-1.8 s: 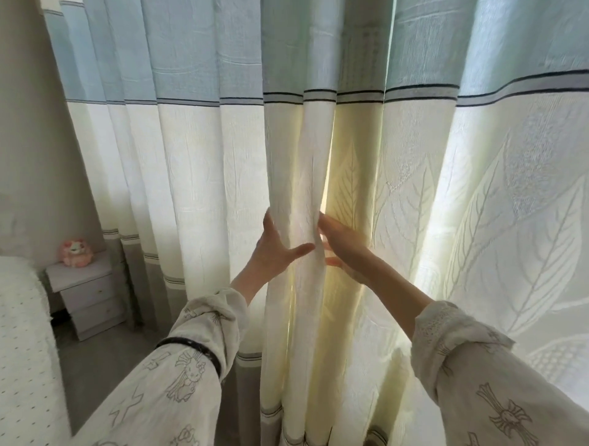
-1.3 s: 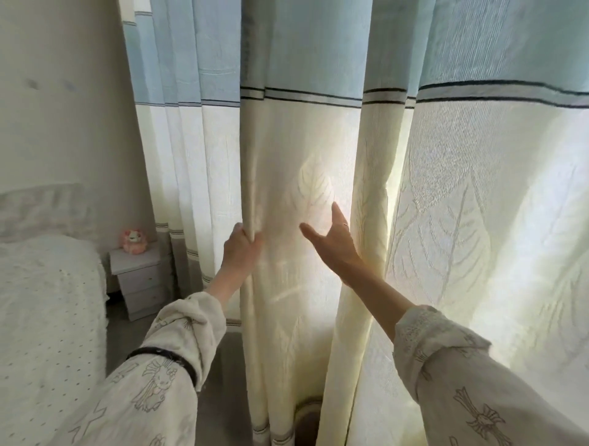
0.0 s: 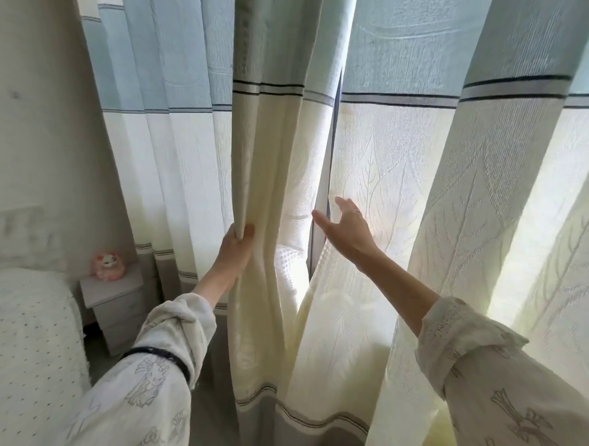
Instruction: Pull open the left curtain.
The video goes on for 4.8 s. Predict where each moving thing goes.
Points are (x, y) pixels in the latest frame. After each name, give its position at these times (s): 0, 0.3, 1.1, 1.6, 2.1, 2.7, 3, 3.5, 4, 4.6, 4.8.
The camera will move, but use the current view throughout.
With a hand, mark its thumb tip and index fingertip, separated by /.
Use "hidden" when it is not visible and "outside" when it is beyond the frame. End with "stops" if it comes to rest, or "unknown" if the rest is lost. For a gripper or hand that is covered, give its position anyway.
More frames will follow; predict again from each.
blue and cream striped curtain: (235, 202) (241, 205) (190, 156) (189, 151) (168, 145) (138, 139) (130, 135) (115, 135) (109, 133) stops
left hand: (254, 222)/(259, 226) (284, 239)/(272, 240) (236, 186)/(224, 184) (208, 170)/(183, 152) (169, 156)/(162, 155) (141, 149)/(136, 148) (139, 148)/(133, 149) (126, 147)/(120, 147) (122, 147)/(116, 144) (121, 152)/(116, 148) (122, 152)/(118, 149)
right hand: (313, 210)/(335, 195) (284, 195)/(315, 182) (221, 144)/(244, 150) (206, 134)/(216, 133) (174, 126)/(175, 124) (144, 124)/(146, 121) (141, 124)/(142, 121) (127, 124)/(128, 121) (122, 123)/(122, 120) (122, 129)/(124, 128) (123, 130)/(121, 132)

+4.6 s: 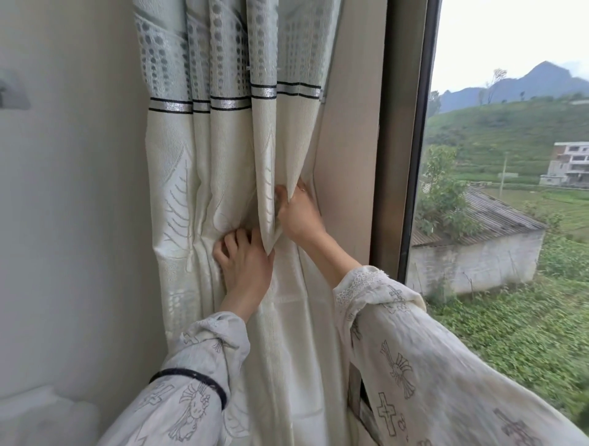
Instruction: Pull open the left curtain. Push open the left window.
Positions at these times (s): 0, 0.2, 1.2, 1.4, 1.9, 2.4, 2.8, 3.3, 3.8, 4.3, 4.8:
left hand: (265, 253)/(253, 242) (271, 259)/(258, 249) outside unknown
right hand: (280, 185)/(280, 180) (287, 189)/(276, 196) unknown

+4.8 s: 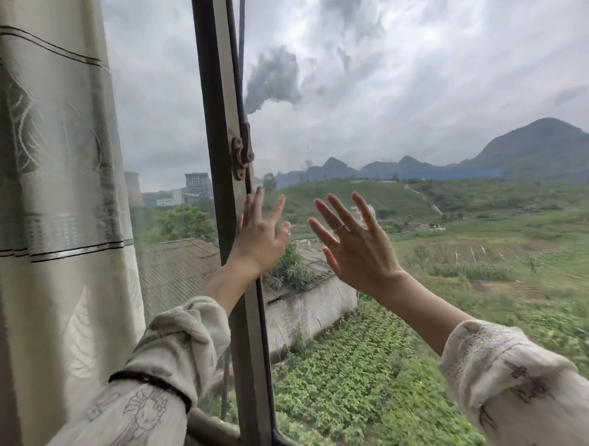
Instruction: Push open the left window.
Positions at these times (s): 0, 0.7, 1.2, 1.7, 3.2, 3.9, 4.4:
metal-framed sliding window pane: (405, 221) outside outside (583, 355) (312, 280) (299, 282) (318, 292)
left hand: (286, 221)/(281, 192) (497, 365)/(455, 310) (566, 406)/(514, 338) (441, 414)/(401, 355) (248, 313)/(235, 291) (248, 321)/(234, 292) (287, 356)/(283, 345)
right hand: (319, 249)/(310, 214) outside/(544, 318) outside (479, 358)/(456, 301) (310, 271)/(317, 238) (297, 271)/(300, 238) (315, 317)/(310, 275)

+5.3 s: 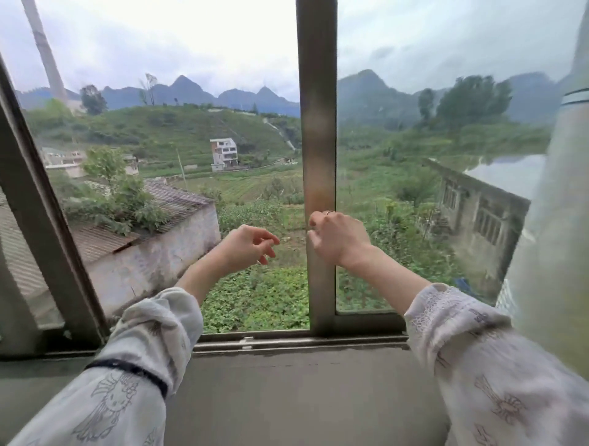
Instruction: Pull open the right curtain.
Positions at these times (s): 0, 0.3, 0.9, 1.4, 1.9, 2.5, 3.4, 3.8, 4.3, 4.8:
blue and cream striped curtain: (557, 230) (557, 230) outside outside outside outside outside outside outside outside
left hand: (272, 243)/(280, 244) (396, 243)/(404, 246) outside outside outside outside outside outside outside outside
right hand: (309, 225)/(311, 221) (438, 227)/(437, 221) outside outside outside outside outside outside outside outside

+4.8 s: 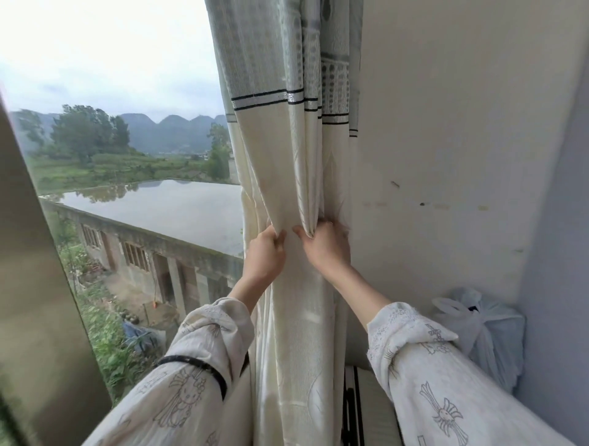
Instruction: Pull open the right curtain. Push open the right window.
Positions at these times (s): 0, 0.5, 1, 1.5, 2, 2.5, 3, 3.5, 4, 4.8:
blue and cream striped curtain: (296, 216) (275, 264) hidden hidden (198, 60) (213, 51) (219, 22) (220, 32) (231, 43) (233, 49)
left hand: (281, 230)/(283, 240) (250, 271)/(227, 254) outside unknown
right hand: (295, 224)/(303, 230) (268, 299)/(300, 283) unknown

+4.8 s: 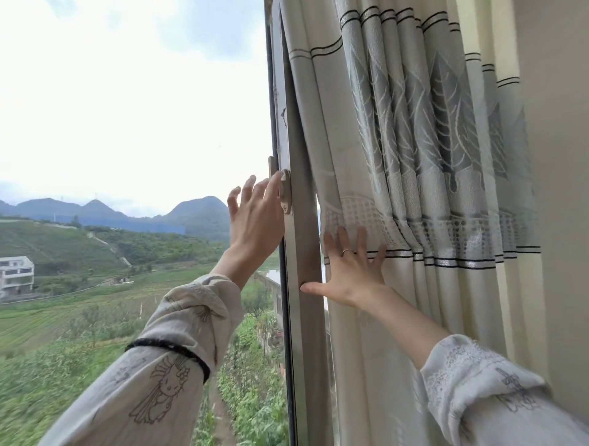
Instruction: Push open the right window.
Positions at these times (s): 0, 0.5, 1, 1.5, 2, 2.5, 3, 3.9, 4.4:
metal-framed sliding window pane: (152, 230) (152, 230) (152, 230) outside outside outside outside outside outside
left hand: (272, 200)/(276, 170) (113, 270)/(138, 256) unknown
right hand: (300, 282)/(326, 227) (182, 306)/(190, 260) unknown

